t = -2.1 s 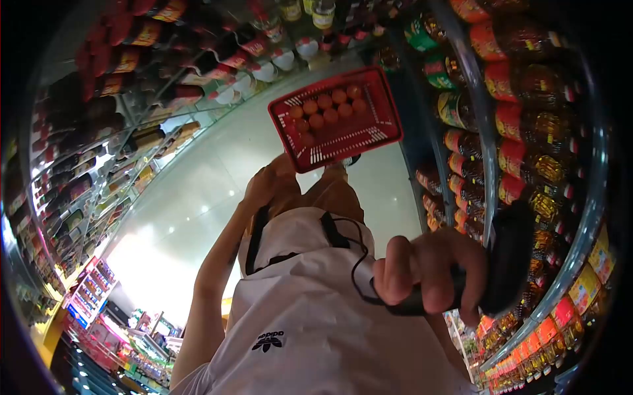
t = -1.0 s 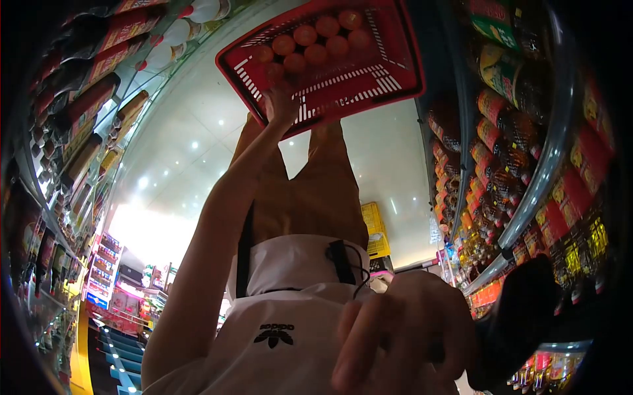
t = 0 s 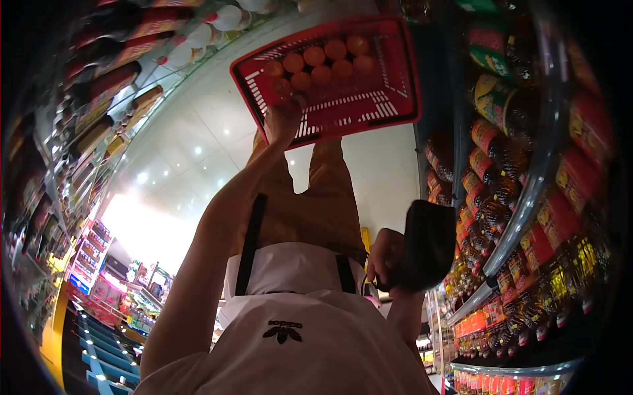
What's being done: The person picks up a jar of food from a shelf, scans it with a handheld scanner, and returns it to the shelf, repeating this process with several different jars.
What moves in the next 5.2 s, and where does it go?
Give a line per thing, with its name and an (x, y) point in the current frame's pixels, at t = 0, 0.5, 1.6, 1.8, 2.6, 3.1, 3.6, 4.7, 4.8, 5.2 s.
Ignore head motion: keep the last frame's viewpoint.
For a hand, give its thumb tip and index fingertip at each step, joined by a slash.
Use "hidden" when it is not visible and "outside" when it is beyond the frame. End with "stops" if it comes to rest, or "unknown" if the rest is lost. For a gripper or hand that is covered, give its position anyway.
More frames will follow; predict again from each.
black handheld barcode scanner: (427, 245) (386, 233) hidden hidden hidden outside outside outside outside outside
red-lidded jar of pickled radish with white and green label: (294, 102) (256, 222) outside outside outside outside outside (91, 385) (91, 385) outside
left hand: (297, 103)/(283, 110) (223, 234)/(204, 198) unknown
right hand: (389, 296)/(384, 249) (351, 283)/(349, 252) outside outside outside (175, 394)/outside outside outside outside outside

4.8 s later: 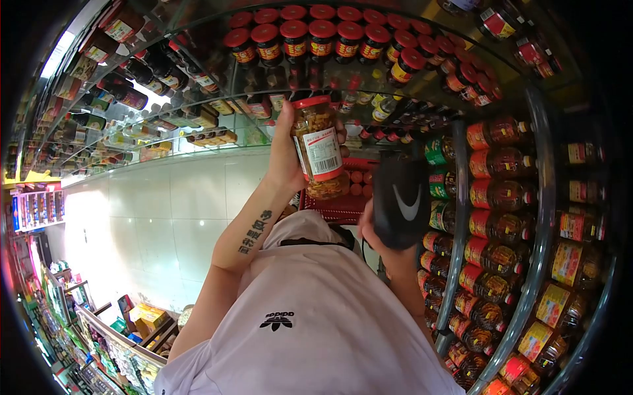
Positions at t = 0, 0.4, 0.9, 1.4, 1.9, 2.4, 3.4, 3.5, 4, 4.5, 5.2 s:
black handheld barcode scanner: (401, 199) (352, 219) (385, 178) (415, 197) (399, 217) (422, 221) (442, 233) (438, 227) (427, 209) (426, 197) (424, 216)
red-lidded jar of pickled radish with white and green label: (319, 148) (315, 146) (327, 165) (354, 158) (372, 161) (403, 188) (439, 209) (431, 202) (409, 181) (409, 124) outside
left hand: (275, 101)/(331, 108) (268, 108)/(329, 108) (259, 127)/(347, 117) (315, 112)/(352, 109) (382, 167)/(375, 126) (412, 205)/(406, 158) (435, 243)/(441, 194) (431, 237)/(434, 189) (415, 220)/(412, 171) (420, 174)/(412, 102) (429, 45)/outside
right hand: (362, 226)/(370, 197) (338, 264)/(336, 227) (362, 194)/(367, 162) (345, 209)/(383, 176) (358, 206)/(389, 188) (383, 228)/(412, 208) (419, 244)/(437, 225) (411, 239)/(431, 218) (394, 224)/(412, 202) (380, 211)/(410, 181) (381, 224)/(412, 200)

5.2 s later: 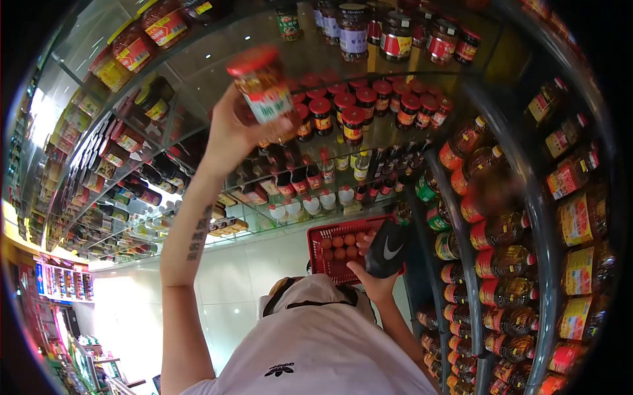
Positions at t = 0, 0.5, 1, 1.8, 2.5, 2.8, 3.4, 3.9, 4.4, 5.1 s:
black handheld barcode scanner: (387, 249) (395, 262) (402, 264) (402, 263) (396, 257) (395, 256) (401, 258) (394, 281) (387, 303) (388, 320)
red-lidded jar of pickled radish with white and green label: (265, 93) (251, 58) (253, 44) (256, 37) (255, 33) (256, 32) (255, 32) hidden hidden hidden
left hand: (290, 121)/(271, 82) (266, 70)/(252, 54) (268, 54)/(251, 37) (262, 43)/(254, 29) (261, 42)/(253, 38) (262, 42)/(248, 37) (260, 42)/(241, 35) (316, 219)/(319, 213) (359, 263)/(362, 253) (376, 250)/(383, 246)
right hand: (347, 266)/(371, 238) (354, 276)/(380, 250) (362, 272)/(387, 251) (362, 268)/(391, 251) (359, 264)/(384, 247) (360, 263)/(381, 247) (374, 266)/(391, 254) (384, 291)/(398, 282) (376, 309)/(388, 307) (376, 323)/(388, 323)

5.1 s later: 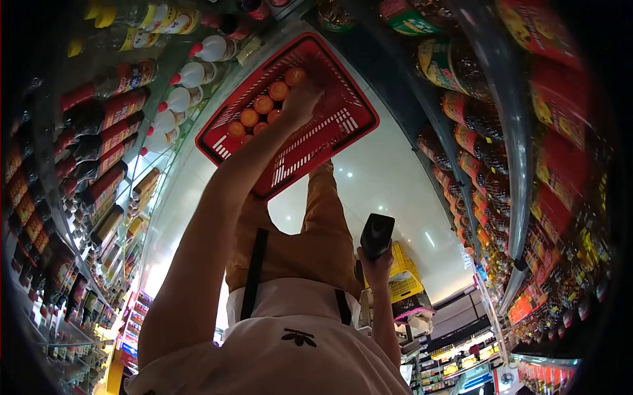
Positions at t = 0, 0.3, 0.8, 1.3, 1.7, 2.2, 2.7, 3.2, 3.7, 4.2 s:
black handheld barcode scanner: (377, 235) (381, 230) (343, 322) outside hidden hidden hidden hidden outside outside
red-lidded jar of dark sauce with white and blue label: (311, 96) (294, 127) (173, 365) outside outside outside outside outside hidden outside
left hand: (313, 103)/(321, 91) (273, 134)/(270, 104) (127, 356)/(131, 312) outside/(104, 382) unknown
right hand: (360, 249)/(379, 238) (357, 249)/(373, 236) (276, 339)/(283, 294) outside outside outside outside outside outside outside

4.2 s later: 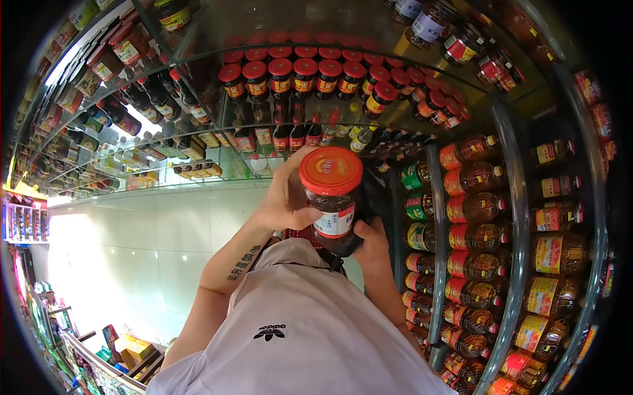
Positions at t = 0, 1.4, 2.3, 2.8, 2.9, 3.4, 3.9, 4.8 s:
black handheld barcode scanner: (368, 207) (420, 224) (422, 236) (417, 233) (417, 233) (420, 239) (367, 253) (341, 303)
red-lidded jar of dark sauce with white and blue label: (332, 197) outside outside stops
left hand: (318, 212)/(325, 150) outside outside outside outside outside (310, 236)/(313, 220) (349, 216)/(357, 207)
right hand: (354, 224)/(351, 184) (374, 223)/(396, 209) (388, 228)/(405, 220) (382, 229)/(399, 221) (383, 229)/(399, 221) (390, 236)/(402, 230) (359, 264)/(370, 259) (333, 305)/(342, 308)

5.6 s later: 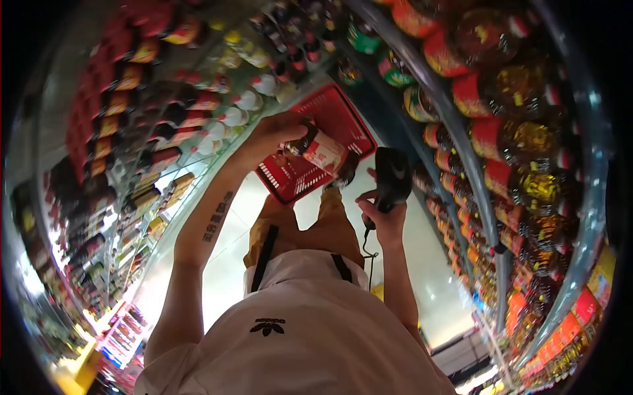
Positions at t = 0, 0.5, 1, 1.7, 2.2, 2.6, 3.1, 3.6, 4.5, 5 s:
black handheld barcode scanner: (393, 177) (313, 237) (143, 316) (151, 345) (158, 347) (134, 343) (105, 328) (155, 355) (99, 328) (129, 326)
red-lidded jar of chili chicken sauce with red and white label: (321, 150) (199, 294) (115, 308) (80, 295) (94, 308) (99, 324) (92, 337) (75, 329) (73, 318) (46, 313)
left hand: (305, 128)/(311, 121) (124, 258)/(160, 212) (124, 313)/(104, 238) (64, 293)/(61, 252) (77, 308)/(77, 256) (86, 328)/(77, 275) (87, 354)/(61, 292) (80, 339)/(53, 291) (72, 326)/(56, 276) (65, 330)/(39, 286)
right hand: (356, 207)/(370, 187) (260, 292)/(251, 226) (165, 331)/(128, 275) (175, 365)/(151, 341) (171, 344)/(146, 329) (151, 328)/(117, 316) (136, 359)/(112, 293) (189, 383)/(167, 358) (130, 325)/(93, 289) (134, 308)/(94, 292)

